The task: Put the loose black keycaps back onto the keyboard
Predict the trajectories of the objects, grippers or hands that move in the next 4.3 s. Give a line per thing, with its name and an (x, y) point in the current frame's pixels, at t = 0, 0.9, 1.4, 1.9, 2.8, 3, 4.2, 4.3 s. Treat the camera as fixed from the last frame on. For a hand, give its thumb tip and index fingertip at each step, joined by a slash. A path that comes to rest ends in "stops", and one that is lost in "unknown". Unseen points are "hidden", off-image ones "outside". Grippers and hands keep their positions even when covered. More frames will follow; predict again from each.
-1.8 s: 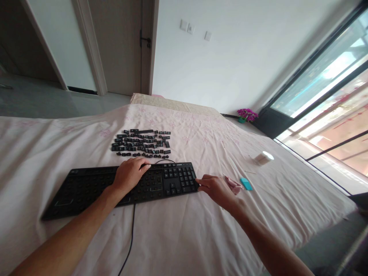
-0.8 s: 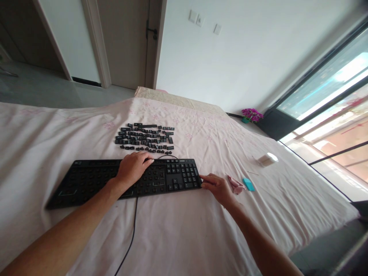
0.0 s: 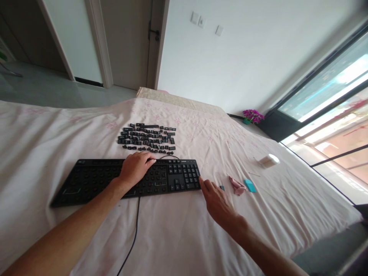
black keyboard: (133, 179) (151, 178) (163, 173) stops
small black keycap: hidden (123, 146) (123, 146) (123, 146) (109, 143) (108, 143) (113, 157) (113, 158)
left hand: (155, 161)/(154, 160) (94, 157)/(103, 149) (104, 146)/(111, 136) (103, 148)/(109, 145) (106, 139)/(108, 142) (107, 140)/(108, 142) (113, 151)/(117, 156) (113, 151)/(117, 156)
right hand: (210, 194)/(196, 178) (203, 171)/(199, 167) (210, 165)/(210, 163) (131, 142)/(130, 144) (112, 141)/(106, 141) (110, 140)/(106, 140) (123, 154)/(124, 160) (123, 154)/(125, 160)

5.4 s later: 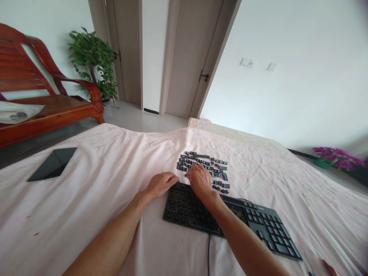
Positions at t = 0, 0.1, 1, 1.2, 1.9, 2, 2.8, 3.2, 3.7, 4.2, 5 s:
small black keycap: (186, 176) (186, 176) (186, 186) (187, 186) (187, 187) (186, 188) hidden hidden hidden hidden hidden
left hand: (179, 179)/(180, 183) (180, 185)/(180, 182) (177, 189)/(179, 183) stops
right hand: (189, 174)/(188, 178) (188, 174)/(188, 178) (191, 187)/(188, 186) (191, 186)/(189, 188) (194, 197)/(188, 193) (194, 197)/(187, 191) (192, 185)/(188, 187) (191, 187)/(189, 189) (190, 187)/(189, 191) (191, 196)/(187, 191) (194, 176)/(191, 177)

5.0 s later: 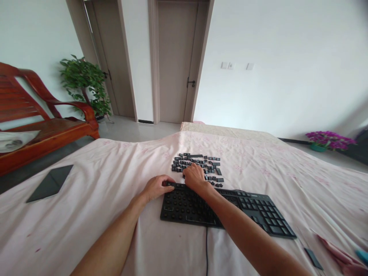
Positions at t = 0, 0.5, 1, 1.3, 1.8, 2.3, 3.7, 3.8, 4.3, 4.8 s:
small black keycap: (184, 176) (179, 177) (178, 178) (177, 177) (185, 184) stops
right hand: (187, 175)/(185, 176) (179, 176)/(178, 177) (178, 176)/(177, 177) (177, 176)/(177, 178) (187, 182)/(185, 183) (186, 185)/(187, 189) (187, 185)/(186, 190) (187, 186)/(186, 189) (188, 184)/(185, 186) (188, 185)/(187, 188)

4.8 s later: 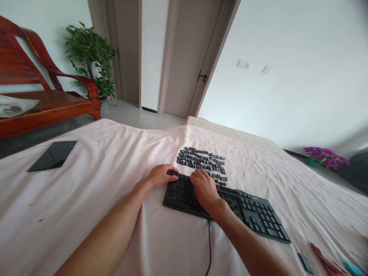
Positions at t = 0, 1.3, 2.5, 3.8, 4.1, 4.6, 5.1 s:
left hand: (177, 178)/(178, 174) (177, 178)/(178, 174) (177, 179)/(178, 174) (197, 181)/(197, 176) (197, 180)/(196, 177) (177, 170)/(178, 170) (176, 171)/(174, 174)
right hand: (194, 179)/(192, 182) (193, 180)/(191, 180) (194, 179)/(190, 179) (197, 179)/(197, 183) (197, 179)/(195, 181) (200, 176)/(199, 175) (194, 178)/(192, 178)

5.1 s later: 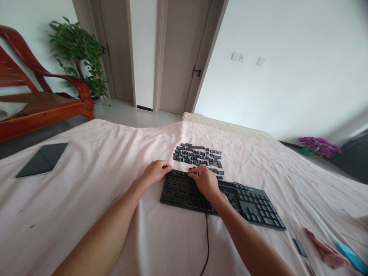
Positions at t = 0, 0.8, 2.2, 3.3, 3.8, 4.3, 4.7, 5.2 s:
small black keycap: hidden hidden (189, 167) (185, 167) (187, 167) (193, 175) stops
right hand: (191, 174)/(189, 173) (190, 178)/(188, 179) (190, 167)/(189, 168) (186, 166)/(186, 168) (189, 166)/(187, 166) (196, 174)/(193, 175) (193, 175)/(192, 177) (196, 182)/(191, 180)

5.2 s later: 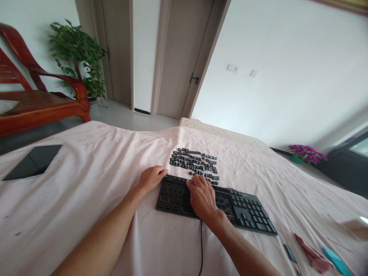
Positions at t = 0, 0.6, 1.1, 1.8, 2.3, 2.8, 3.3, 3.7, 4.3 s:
small black keycap: (190, 173) (190, 173) (191, 170) (195, 182) stops
right hand: (191, 188)/(187, 185) (193, 172)/(191, 174) (192, 171)/(191, 170) (197, 182)/(196, 181) (200, 189)/(194, 184) (201, 192)/(194, 185) (197, 182)/(194, 182) (197, 182)/(196, 186) (200, 188)/(195, 187)

